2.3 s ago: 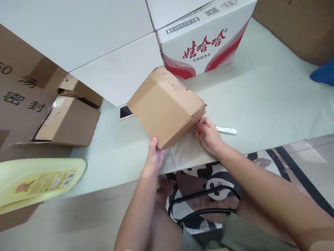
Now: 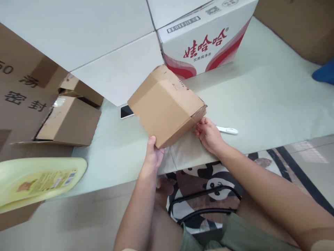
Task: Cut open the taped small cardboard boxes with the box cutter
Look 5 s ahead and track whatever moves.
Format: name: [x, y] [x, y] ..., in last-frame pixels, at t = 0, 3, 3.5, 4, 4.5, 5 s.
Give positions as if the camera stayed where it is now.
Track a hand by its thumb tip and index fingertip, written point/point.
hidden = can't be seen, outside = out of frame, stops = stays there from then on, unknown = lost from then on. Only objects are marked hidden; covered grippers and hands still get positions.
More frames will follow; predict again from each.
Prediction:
small brown cardboard box: [166, 106] [162, 119] stops
left hand: [152, 135]/[159, 130] [124, 140]/[129, 134] [134, 139]/[131, 136] [148, 137]/[134, 128] [147, 137]/[131, 127] [148, 136]/[131, 127]
right hand: [196, 127]/[203, 126] [188, 128]/[185, 121] [187, 131]/[184, 123] [187, 132]/[185, 127] stops

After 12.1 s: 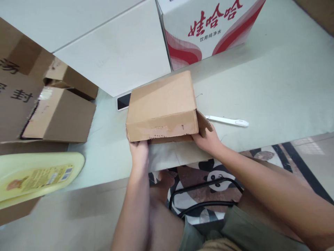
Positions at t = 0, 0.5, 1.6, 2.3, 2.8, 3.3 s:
small brown cardboard box: [163, 109] [163, 109] [163, 109] [163, 109] [155, 106] [116, 87]
right hand: [191, 129]/[189, 122] [190, 129]/[189, 121] [190, 129]/[189, 121] [190, 130]/[189, 120] [185, 145]/[194, 128] [196, 123]/[193, 116]

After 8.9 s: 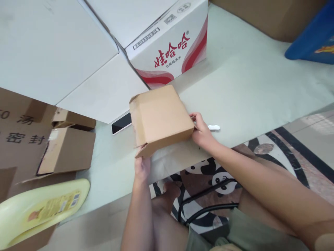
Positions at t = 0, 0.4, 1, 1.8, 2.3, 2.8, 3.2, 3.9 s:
small brown cardboard box: [161, 120] [158, 126] [155, 119] [154, 121] [153, 120] [141, 121] [143, 120] [157, 140]
white box cutter: [212, 128] [212, 128] [212, 128] [212, 128] [212, 128] [212, 128] [204, 126] [187, 129]
right hand: [188, 128]/[188, 117] [184, 131]/[184, 120] [183, 127]/[183, 131] [184, 122]/[176, 119] [182, 127]/[175, 126] [190, 123]/[188, 122] [200, 128]/[202, 123] [184, 127]/[180, 133]

